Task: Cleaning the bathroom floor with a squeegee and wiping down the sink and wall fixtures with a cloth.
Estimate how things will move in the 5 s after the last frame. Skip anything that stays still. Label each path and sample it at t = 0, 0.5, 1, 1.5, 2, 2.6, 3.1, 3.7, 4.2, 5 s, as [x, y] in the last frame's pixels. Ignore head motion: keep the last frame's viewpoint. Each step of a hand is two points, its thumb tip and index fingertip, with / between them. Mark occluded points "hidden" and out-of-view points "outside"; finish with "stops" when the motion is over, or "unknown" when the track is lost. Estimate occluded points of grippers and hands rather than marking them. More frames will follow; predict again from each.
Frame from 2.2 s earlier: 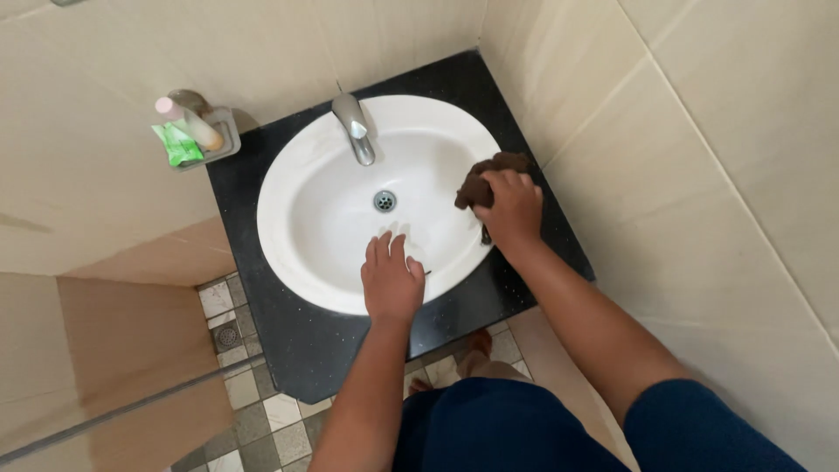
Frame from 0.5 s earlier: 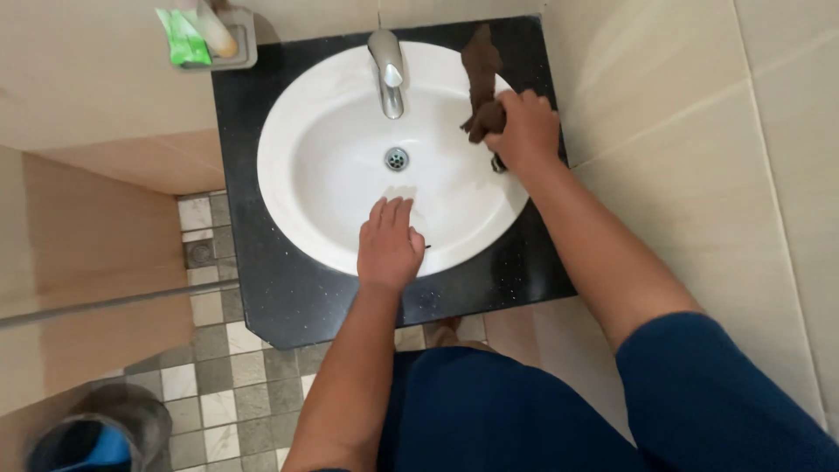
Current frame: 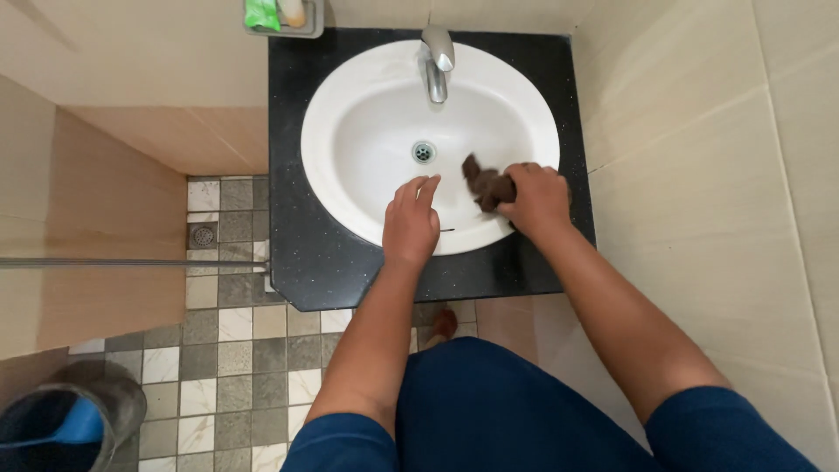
brown cloth: [490, 186] [459, 214] [389, 225] [351, 212] [318, 151] [345, 214] [384, 220] [299, 136] [319, 182] [312, 184]
left hand: [428, 211]/[435, 177] [402, 237]/[409, 211] [337, 248]/[325, 218] [323, 235]/[312, 207] [325, 236]/[313, 208] [325, 237]/[312, 208] [320, 235]/[310, 209] [320, 236]/[308, 208] [320, 234]/[305, 206] [314, 234]/[298, 204]
right hand: [503, 206]/[509, 175] [465, 235]/[474, 205] [393, 251]/[402, 216] [349, 239]/[345, 206] [319, 173]/[311, 140] [353, 229]/[339, 208] [375, 232]/[385, 205] [302, 155]/[302, 114] [334, 208]/[316, 174] [316, 216]/[303, 187]

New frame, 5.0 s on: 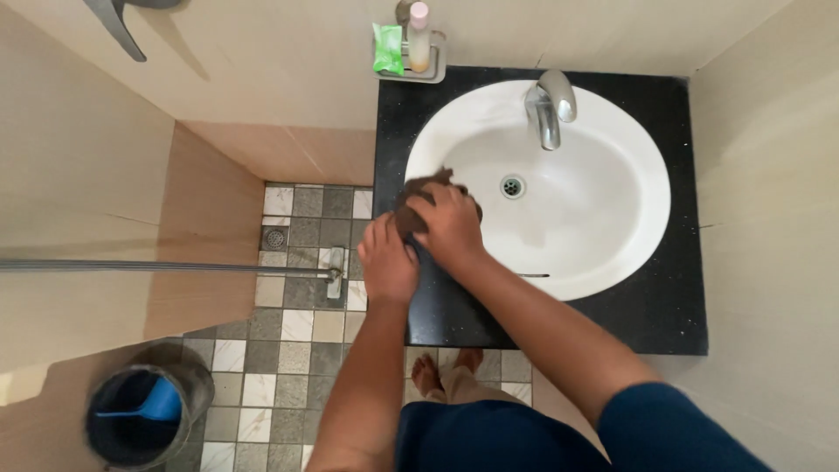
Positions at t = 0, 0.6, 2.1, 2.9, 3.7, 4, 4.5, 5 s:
brown cloth: [417, 199] [474, 95] [372, 147] [434, 256] [613, 284] [659, 278] [658, 283] [609, 302]
left hand: [408, 246]/[397, 215] [409, 246]/[398, 213] [398, 234]/[382, 205] [377, 286]/[377, 269] [435, 306]/[430, 277] [440, 299]/[417, 266] [456, 309]/[421, 262] [460, 312]/[424, 264]
right hand: [416, 231]/[410, 202] [479, 112]/[477, 76] [378, 175]/[361, 141] [413, 314]/[408, 280] [589, 328]/[609, 299] [627, 318]/[653, 292] [627, 323]/[654, 299] [559, 336]/[573, 304]

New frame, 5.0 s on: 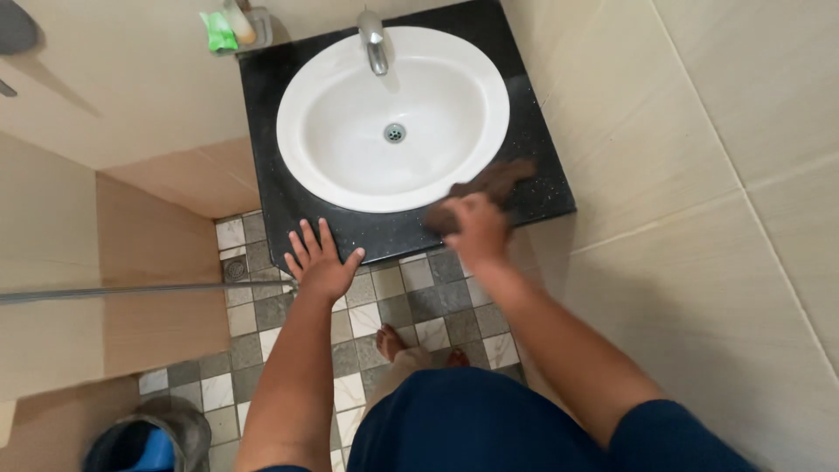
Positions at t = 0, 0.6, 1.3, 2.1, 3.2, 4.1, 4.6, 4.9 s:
brown cloth: [480, 191] [499, 166] [469, 190] [522, 151] [322, 214] [513, 151] [514, 131] [512, 124]
left hand: [364, 249]/[321, 217] [364, 249]/[321, 219] [358, 251]/[316, 221] [370, 245]/[328, 210] [283, 298]/[277, 278] [401, 205]/[379, 179] [402, 198]/[378, 174] [408, 190]/[386, 174]
right hand: [451, 239]/[450, 204] [488, 220]/[486, 186] [440, 239]/[435, 206] [496, 196]/[505, 164] [338, 263]/[322, 232] [514, 195]/[521, 162] [510, 170]/[522, 135] [509, 168]/[519, 131]

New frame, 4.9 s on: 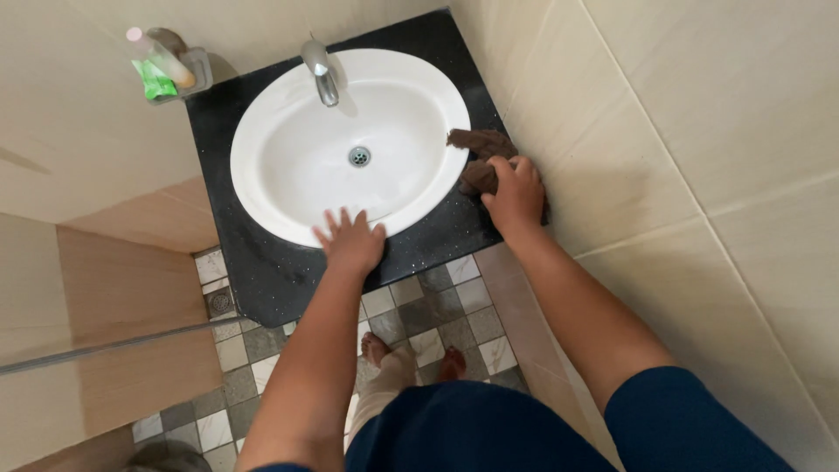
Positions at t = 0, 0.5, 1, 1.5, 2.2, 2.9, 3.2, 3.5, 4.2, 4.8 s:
brown cloth: [484, 156] [489, 181] [478, 149] [484, 168] [486, 172] [451, 86] [452, 96] [460, 138] [456, 147] [438, 87]
left hand: [384, 227]/[362, 209] [411, 211]/[400, 194] [417, 208]/[408, 193] [419, 209]/[409, 191] [415, 202]/[402, 187] [417, 201]/[409, 184] [416, 200]/[408, 186] [414, 199]/[407, 186] [414, 200]/[405, 186] [418, 204]/[410, 188]
right hand: [484, 199]/[491, 163] [471, 232]/[475, 197] [470, 179]/[480, 143] [471, 217]/[473, 180] [477, 208]/[485, 174] [452, 104]/[460, 71] [454, 117]/[460, 84] [453, 170]/[457, 133] [452, 176]/[455, 138] [439, 104]/[443, 72]

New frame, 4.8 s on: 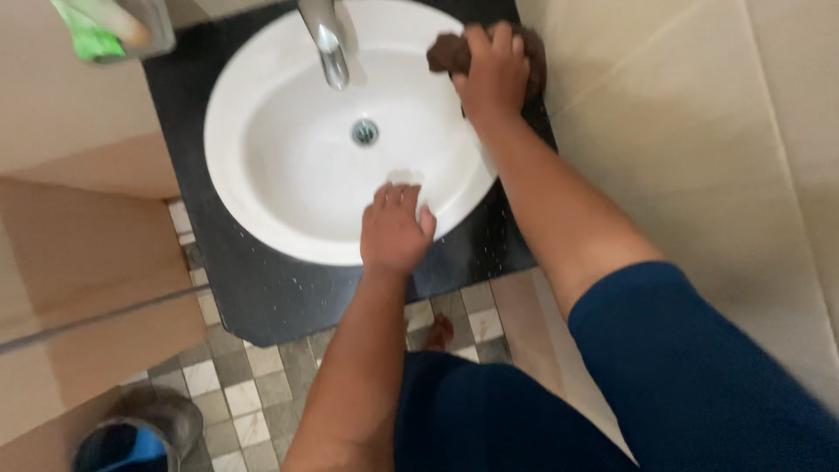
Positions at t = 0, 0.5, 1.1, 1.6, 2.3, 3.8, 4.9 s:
brown cloth: [458, 54] [473, 103] [499, 226] [511, 190] [508, 200] [280, 259] [464, 159]
left hand: [424, 211]/[415, 188] [421, 209]/[414, 186] [422, 207]/[418, 184] [418, 221]/[411, 200] [415, 251]/[401, 218] [267, 327]/[257, 299] [410, 227]/[406, 206]
right hand: [457, 77]/[466, 35] [465, 135]/[474, 94] [475, 283]/[474, 246] [497, 235]/[502, 200] [500, 235]/[508, 200] [297, 296]/[267, 275] [478, 187]/[476, 151]

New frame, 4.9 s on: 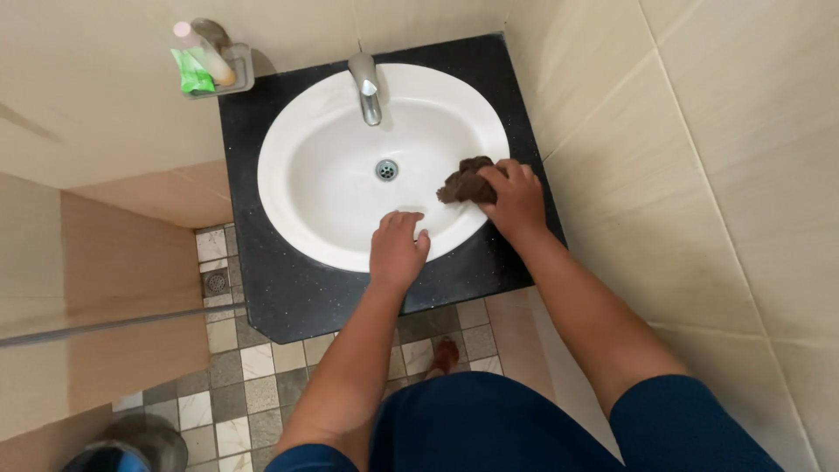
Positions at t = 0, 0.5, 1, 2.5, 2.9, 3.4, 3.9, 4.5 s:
brown cloth: [471, 182] [475, 173] [438, 215] [314, 189] [311, 167] [315, 120] [319, 189] [445, 178]
left hand: [424, 234]/[421, 217] [415, 216]/[410, 203] [386, 243]/[388, 222] [287, 197]/[283, 171] [293, 198]/[286, 180] [291, 199]/[283, 180] [275, 196]/[272, 182] [313, 197]/[308, 181]
right hand: [481, 206]/[481, 175] [487, 194]/[486, 157] [446, 241]/[445, 204] [315, 197]/[327, 170] [305, 175]/[319, 154] [308, 136]/[307, 105] [323, 207]/[317, 176] [457, 186]/[450, 177]

